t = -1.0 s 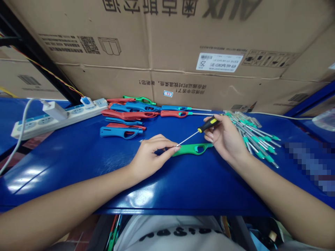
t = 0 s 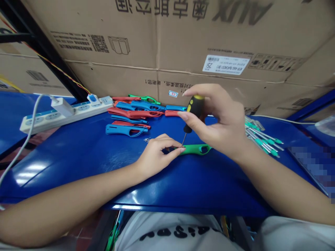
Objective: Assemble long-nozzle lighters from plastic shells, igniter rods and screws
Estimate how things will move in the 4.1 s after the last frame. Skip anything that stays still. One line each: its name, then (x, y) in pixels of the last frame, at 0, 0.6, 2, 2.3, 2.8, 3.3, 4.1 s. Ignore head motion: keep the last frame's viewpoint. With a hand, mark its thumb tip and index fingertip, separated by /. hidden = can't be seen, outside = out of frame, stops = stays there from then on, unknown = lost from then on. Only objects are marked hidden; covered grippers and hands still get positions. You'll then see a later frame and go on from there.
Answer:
black and yellow screwdriver: (191, 120) (191, 121) (186, 125) (186, 125) (185, 124) (185, 125) (182, 127)
green long-nozzle lighter: (195, 149) (193, 149) (189, 150) (188, 150) (188, 150) (190, 149) (194, 150)
left hand: (184, 150)/(184, 151) (184, 150)/(182, 148) (181, 154)/(186, 146) stops
right hand: (183, 117)/(182, 96) (187, 125)/(186, 99) (183, 131)/(179, 109) (183, 131)/(179, 111) (183, 132)/(179, 108) (186, 129)/(175, 107) (181, 120)/(171, 114)

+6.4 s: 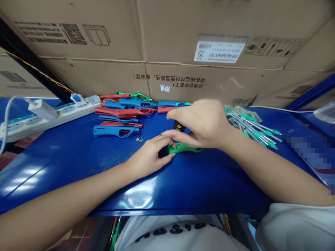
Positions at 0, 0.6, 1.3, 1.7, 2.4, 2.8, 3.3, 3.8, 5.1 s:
black and yellow screwdriver: (177, 129) (170, 128) (172, 130) (177, 128) (178, 126) (177, 126) (172, 128) (170, 125) (170, 133)
right hand: (164, 133)/(163, 118) (170, 129)/(154, 111) (169, 127)/(156, 115) (168, 132)/(161, 117) (167, 131)/(163, 113) (165, 127)/(162, 118) (168, 122)/(158, 112) (173, 117)/(154, 110) (168, 133)/(158, 134)

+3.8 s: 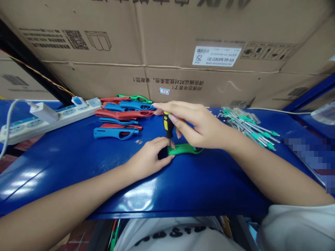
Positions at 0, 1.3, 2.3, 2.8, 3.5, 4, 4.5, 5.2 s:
black and yellow screwdriver: (169, 128) (169, 135) (171, 129) (172, 131) (172, 131) (172, 129) (212, 110) (218, 131)
green long-nozzle lighter: (187, 149) (185, 151) (187, 152) (189, 149) (188, 151) (188, 150) (183, 146) (176, 104)
left hand: (173, 155)/(175, 151) (173, 155)/(176, 150) (174, 156)/(177, 151) (175, 156)/(176, 151) (175, 155)/(175, 152) (175, 156)/(175, 153) (167, 153)/(171, 142) (160, 107)/(164, 102)
right hand: (172, 119)/(153, 113) (167, 136)/(157, 137) (166, 118)/(163, 112) (175, 130)/(164, 130) (169, 125)/(164, 123) (165, 122)/(164, 118) (207, 107)/(207, 106) (218, 135)/(213, 128)

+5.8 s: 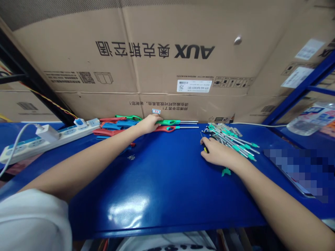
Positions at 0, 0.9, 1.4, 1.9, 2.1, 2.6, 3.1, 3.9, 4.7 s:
red lighter shell half: hidden hidden hidden (115, 117) (123, 108) (180, 151) (175, 150) stops
red lighter shell half: hidden hidden hidden (116, 118) (124, 110) (180, 153) (173, 154) stops
left hand: (159, 124)/(164, 121) (160, 123)/(160, 121) (130, 112)/(129, 106) (119, 114)/(118, 108) (124, 111)/(123, 110) (178, 156)/(176, 156) (163, 123)/(167, 122) (157, 122)/(159, 121) (160, 124)/(160, 120)
right hand: (203, 151)/(201, 145) (207, 150)/(206, 150) (203, 144)/(199, 142) (200, 148)/(197, 148) (199, 147)/(195, 147) (186, 153)/(182, 142) (190, 158)/(188, 158) stops

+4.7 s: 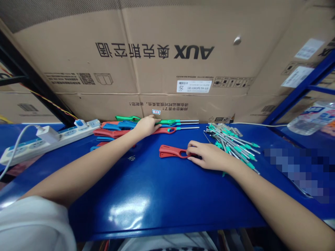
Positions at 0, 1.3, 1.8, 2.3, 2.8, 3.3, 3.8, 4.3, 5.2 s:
red lighter shell half: (174, 151) (175, 151) (176, 142) (173, 163) (171, 161) (171, 161) (171, 161) (165, 160) (162, 161)
red lighter shell half: (173, 155) (174, 155) (175, 151) (174, 149) (166, 149) stops
igniter with white wire: hidden hidden hidden hidden hidden hidden (197, 127) (173, 152) (173, 158)
left hand: (160, 125)/(160, 121) (172, 146)/(173, 140) (163, 162)/(169, 154) (159, 155)/(169, 150) (167, 166)/(172, 160) (165, 165)/(170, 159) (161, 164)/(166, 160) (166, 162)/(168, 147) (161, 155)/(166, 153)
right hand: (190, 159)/(189, 158) (190, 157)/(190, 157) (194, 142)/(195, 145) (186, 161)/(197, 164) (222, 138)/(224, 137) (221, 132)/(222, 133) (204, 129)/(205, 129) (185, 155)/(182, 152) (184, 159)/(183, 159)

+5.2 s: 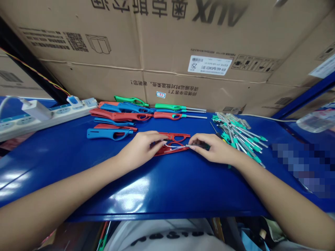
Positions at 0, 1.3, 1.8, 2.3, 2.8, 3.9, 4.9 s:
igniter with white wire: (178, 146) (179, 151) (179, 152) (179, 152) (180, 152) (181, 151) (181, 154)
left hand: (166, 142)/(171, 140) (167, 147)/(170, 148) (167, 146)/(170, 147) (168, 149)/(169, 149) (166, 154)/(169, 144) (164, 153)/(173, 147) (165, 160)/(172, 158)
right hand: (191, 148)/(189, 147) (192, 151)/(192, 152) (190, 152)/(190, 154) (190, 152)/(190, 154) (190, 152)/(190, 154) (191, 153)/(185, 147) (187, 156)/(184, 157)

